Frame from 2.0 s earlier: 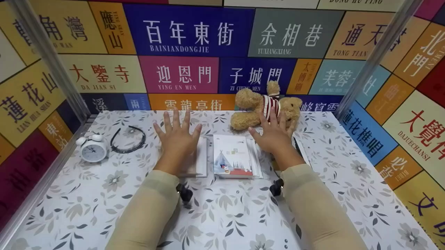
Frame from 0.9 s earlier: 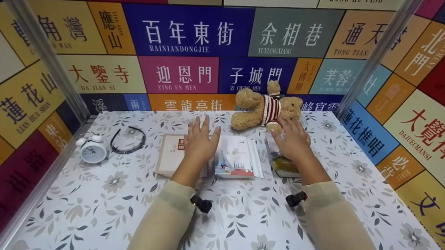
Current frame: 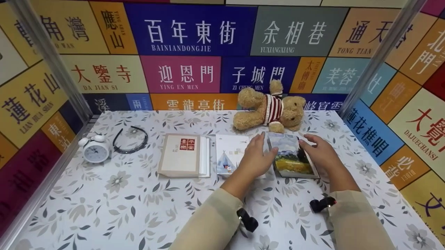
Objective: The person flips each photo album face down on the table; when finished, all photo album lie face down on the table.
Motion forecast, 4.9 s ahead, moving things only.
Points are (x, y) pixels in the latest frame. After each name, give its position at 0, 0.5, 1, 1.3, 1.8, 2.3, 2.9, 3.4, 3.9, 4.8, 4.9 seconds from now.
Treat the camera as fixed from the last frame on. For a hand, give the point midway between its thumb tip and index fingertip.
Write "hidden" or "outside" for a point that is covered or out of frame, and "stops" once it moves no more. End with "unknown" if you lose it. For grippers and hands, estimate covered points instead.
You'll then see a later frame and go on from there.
green landscape painting photo album: (291, 155) (292, 154) (291, 154) (289, 152) (288, 151) (286, 150) (285, 147) (287, 147) (287, 149) (292, 154) (292, 155)
left hand: (274, 136) (283, 152) (285, 155) (282, 151) (282, 146) (284, 141) (286, 137) (287, 139) (289, 142) (292, 162) (293, 162)
right hand: (305, 134) (304, 141) (299, 149) (296, 147) (292, 145) (286, 138) (292, 127) (294, 128) (297, 129) (308, 139) (309, 141)

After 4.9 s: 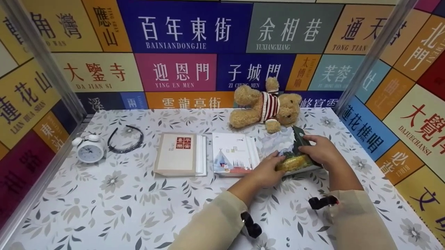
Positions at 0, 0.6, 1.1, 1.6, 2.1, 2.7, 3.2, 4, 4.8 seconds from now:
white and blue illustrated photo album: (235, 154) (235, 154) (235, 154) (235, 154) (235, 154) (235, 154) (235, 155) (232, 151) (235, 144)
left hand: (290, 159) (287, 157) (287, 148) (266, 132) (235, 126) (222, 133) (221, 139) (221, 132) (230, 123)
right hand: (305, 138) (305, 144) (302, 139) (276, 128) (254, 127) (249, 134) (246, 142) (242, 142) (237, 126)

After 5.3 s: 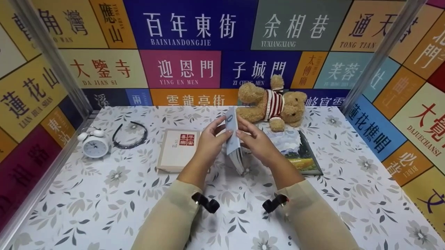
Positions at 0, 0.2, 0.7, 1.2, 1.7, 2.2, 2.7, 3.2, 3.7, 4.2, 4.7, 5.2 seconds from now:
white and blue illustrated photo album: (235, 140) (233, 141) (234, 142) (236, 142) (239, 144) (238, 147) stops
left hand: (234, 119) (232, 121) (233, 124) (234, 126) (238, 139) (237, 145) (236, 148) (231, 137) (194, 122) (172, 128) (172, 135) (175, 128)
right hand: (242, 120) (242, 123) (243, 125) (248, 125) (251, 128) (253, 133) (253, 139) (250, 135) (221, 130) (201, 132) (199, 141) (198, 141)

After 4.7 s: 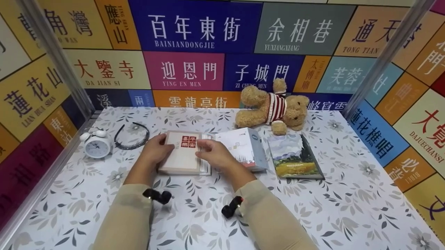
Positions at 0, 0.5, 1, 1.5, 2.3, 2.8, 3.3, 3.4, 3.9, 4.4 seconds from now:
beige photo album with red characters: (184, 153) (185, 149) (187, 146) (192, 144) (193, 143) (193, 143) (192, 145) (192, 145) (190, 147) (189, 149)
left hand: (174, 136) (177, 130) (180, 123) (188, 117) (196, 120) (192, 122) (194, 130) (193, 132) (189, 137) (185, 142)
right hand: (201, 144) (200, 143) (197, 139) (198, 129) (201, 124) (202, 127) (207, 130) (207, 131) (202, 138) (202, 142)

